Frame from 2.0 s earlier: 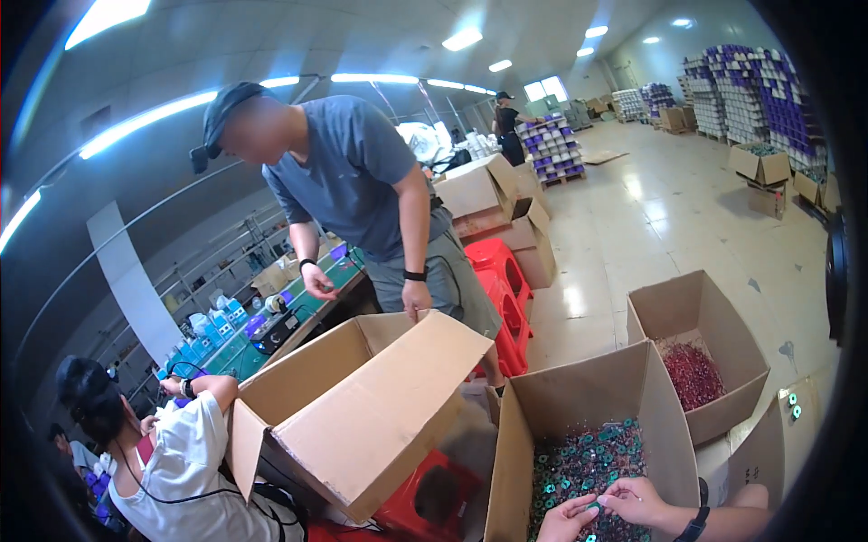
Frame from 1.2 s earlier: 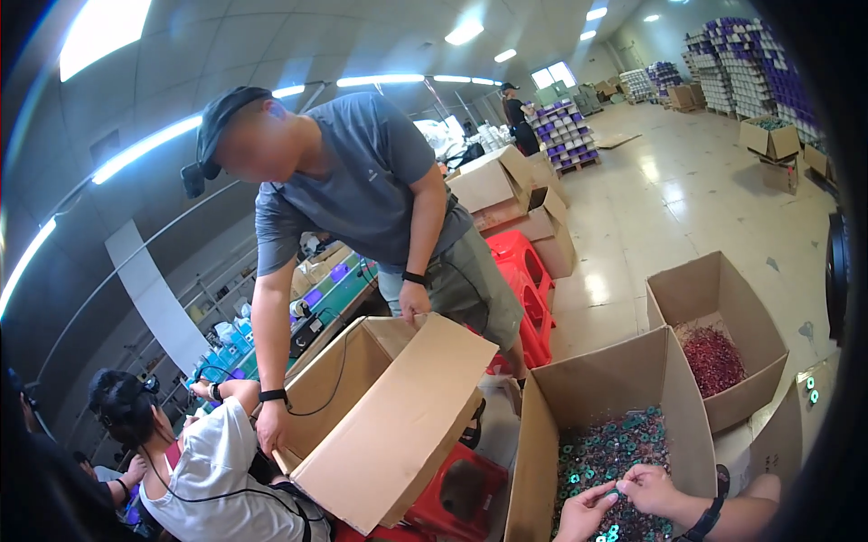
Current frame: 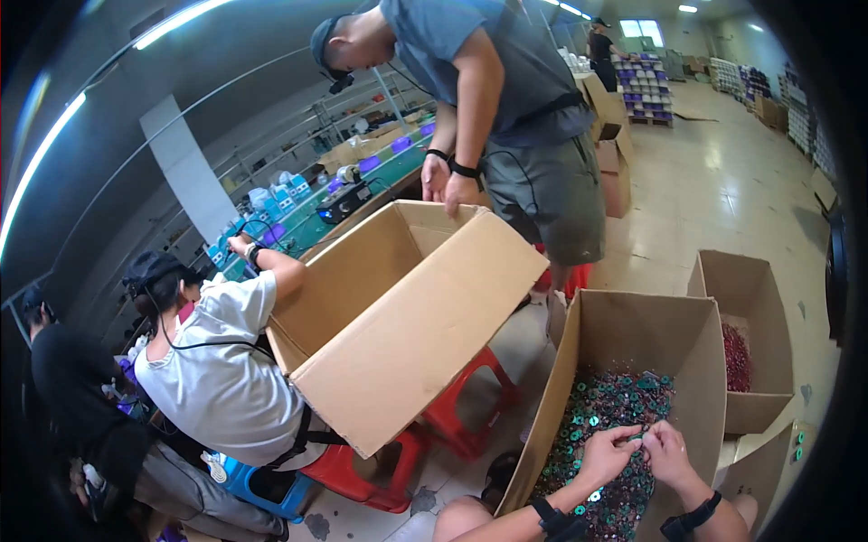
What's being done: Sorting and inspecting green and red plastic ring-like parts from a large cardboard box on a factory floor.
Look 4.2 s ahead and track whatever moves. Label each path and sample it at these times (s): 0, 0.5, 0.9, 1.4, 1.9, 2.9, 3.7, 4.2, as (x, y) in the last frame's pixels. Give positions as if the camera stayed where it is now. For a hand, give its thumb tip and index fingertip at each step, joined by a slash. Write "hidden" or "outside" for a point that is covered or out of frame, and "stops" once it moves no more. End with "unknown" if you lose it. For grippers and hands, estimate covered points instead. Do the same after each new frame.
large open cardboard box with flaps: (396, 314) (396, 314) (396, 314) (409, 310) (407, 294) (406, 285) stops
red plastic stool: (471, 402) (471, 402) (471, 402) (466, 415) (480, 412) (484, 372) (488, 361) (488, 361)
left hand: (637, 441)/(638, 427) (635, 443)/(635, 429) (560, 437)/(562, 427) (442, 416)/(438, 408) (463, 382)/(457, 373) (487, 420)/(490, 421) (686, 250)/(696, 252) (632, 449)/(639, 449)
right hand: (647, 435)/(650, 441) (646, 440)/(648, 445) (639, 468)/(644, 469) (392, 395)/(391, 332) (352, 346)/(363, 329) (511, 492)/(508, 462) (601, 498)/(605, 496) (586, 497)/(585, 491)

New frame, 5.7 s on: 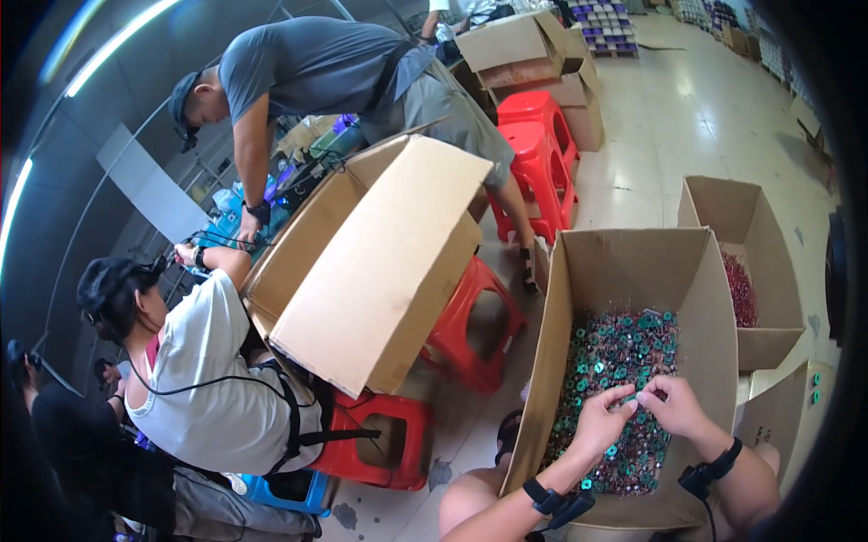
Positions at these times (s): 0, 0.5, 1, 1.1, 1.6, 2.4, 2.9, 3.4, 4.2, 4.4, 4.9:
green ring-shaped part: (635, 396) (615, 405) (604, 411) (611, 405) (628, 398) (637, 390) (626, 398) (598, 407) (601, 398) (606, 396) (608, 401)
left hand: (634, 405)/(632, 390) (624, 407)/(623, 388) (625, 405)/(621, 387) (626, 404)/(624, 387) (634, 401)/(633, 388) (638, 401)/(636, 384) (632, 405)/(630, 387) (621, 402)/(619, 386) (614, 401)/(614, 387) (619, 400)/(620, 387) (624, 403)/(621, 390)
right hand: (641, 399)/(645, 399) (633, 398)/(634, 404) (639, 392)/(647, 395) (638, 390)/(642, 396) (646, 386)/(654, 388) (650, 383)/(657, 388) (646, 388)/(650, 395) (640, 385)/(645, 392) (631, 384)/(632, 388) stops

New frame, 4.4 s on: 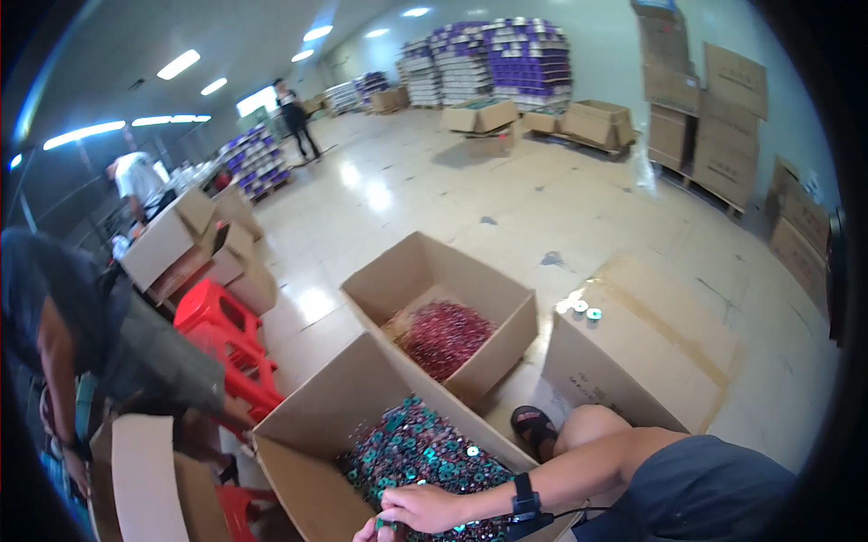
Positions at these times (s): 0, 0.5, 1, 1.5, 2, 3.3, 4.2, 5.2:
green ring-shaped part: (385, 524) (386, 530) (435, 514) (407, 519) hidden (575, 306) stops
left hand: (384, 530)/(377, 521) (389, 530)/(380, 521) (410, 524)/(396, 517) (398, 527)/(392, 517) (395, 525)/(407, 512) (329, 532)/(340, 524) (368, 526)/(377, 511) (390, 527)/(377, 519)
right hand: (380, 514)/(388, 511) (383, 515)/(391, 514) (401, 498)/(412, 503) (415, 354)/(424, 340) (423, 442)/(411, 422) (457, 519)/(455, 509) (388, 495)/(394, 505) (387, 511)/(397, 510)

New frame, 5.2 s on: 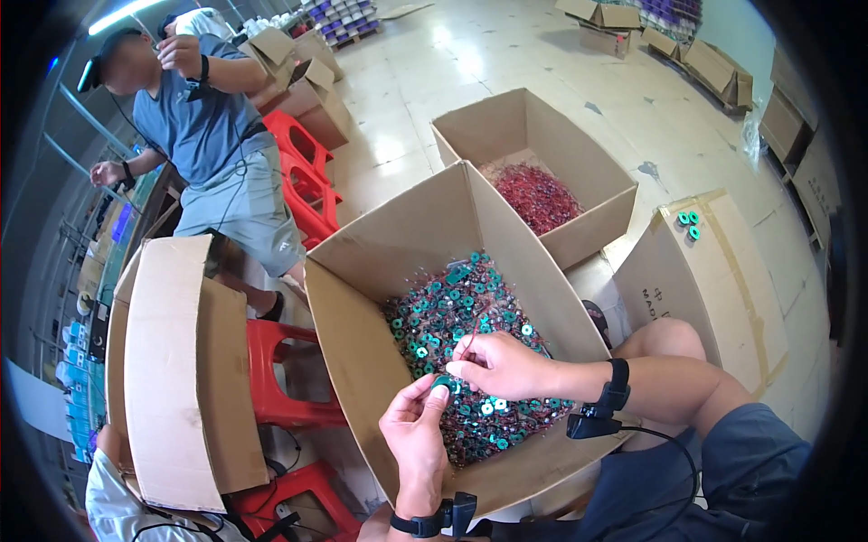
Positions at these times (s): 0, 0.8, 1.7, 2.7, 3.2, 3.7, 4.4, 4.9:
green ring-shaped part: (443, 385) (445, 385) (444, 388) (453, 393) (458, 384) (478, 376) (457, 389) (454, 388)
left hand: (443, 389)/(431, 376) (435, 390)/(431, 373) (434, 394)/(428, 374) (444, 396)/(437, 380) (456, 394)/(445, 378) (475, 391)/(462, 372) (453, 399)/(441, 380) (444, 395)/(437, 376)
right hand: (449, 369)/(459, 370) (448, 365)/(457, 368) (451, 368)/(458, 373) (460, 372)/(468, 368) (459, 374)/(470, 372) (477, 362)/(486, 364) (460, 367)/(470, 368) (461, 368)/(467, 367)

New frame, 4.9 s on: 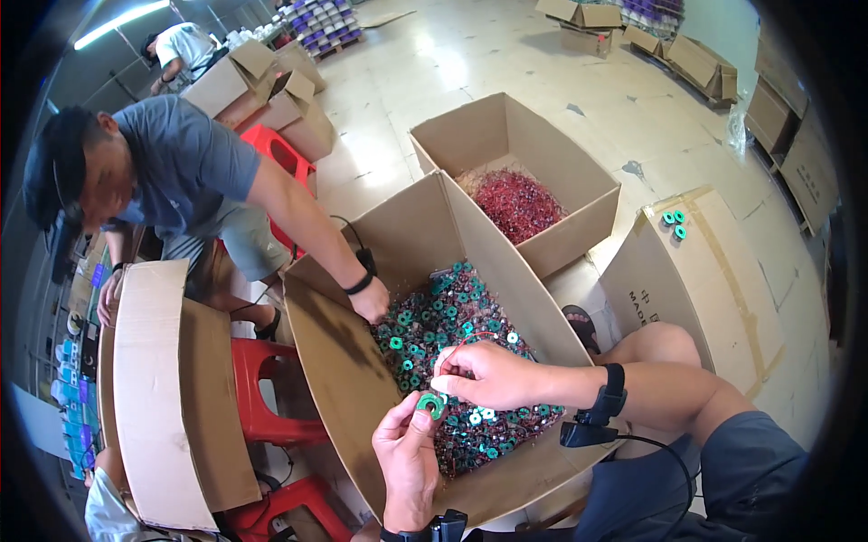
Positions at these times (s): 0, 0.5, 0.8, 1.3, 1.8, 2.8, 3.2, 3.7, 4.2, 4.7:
green ring-shaped part: (430, 405) (430, 403) (431, 406) (422, 410) (422, 405) (418, 408) (434, 407) (618, 301) (698, 231) (677, 230)
left hand: (420, 412)/(414, 393) (432, 415)/(418, 398) (433, 414)/(414, 399) (418, 419)/(407, 406) (418, 414)/(409, 400) (413, 414)/(408, 398) (423, 407)/(433, 392) (405, 413)/(417, 399) (409, 397)/(422, 390) (357, 405)/(361, 387)
right hand: (436, 385)/(442, 383) (438, 396)/(444, 388) (431, 390)/(439, 386) (424, 392)/(433, 392) (432, 390)/(438, 386) (442, 307)/(445, 316) (440, 430)/(418, 404) (652, 215)/(658, 206) (694, 219)/(696, 227) (449, 394)/(432, 387)

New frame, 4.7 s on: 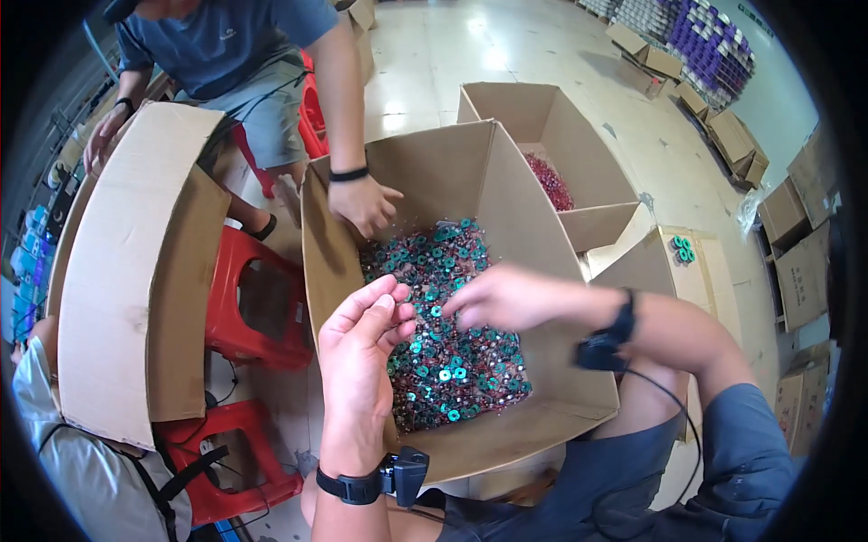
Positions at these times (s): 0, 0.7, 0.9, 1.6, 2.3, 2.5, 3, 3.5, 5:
left hand: (390, 296)/(396, 280) (382, 298)/(385, 278) (385, 299)/(391, 278) (394, 301)/(400, 283) (433, 320)/(430, 300) (438, 321)/(433, 299) (442, 336)/(437, 314) stops
right hand: (465, 323)/(446, 313) (435, 366)/(437, 356) (464, 353)/(465, 349) (461, 342)/(462, 346) (482, 284)/(471, 270) (471, 302)/(469, 295) (462, 313)/(469, 314) (462, 305)/(470, 309) (465, 302)/(467, 305)

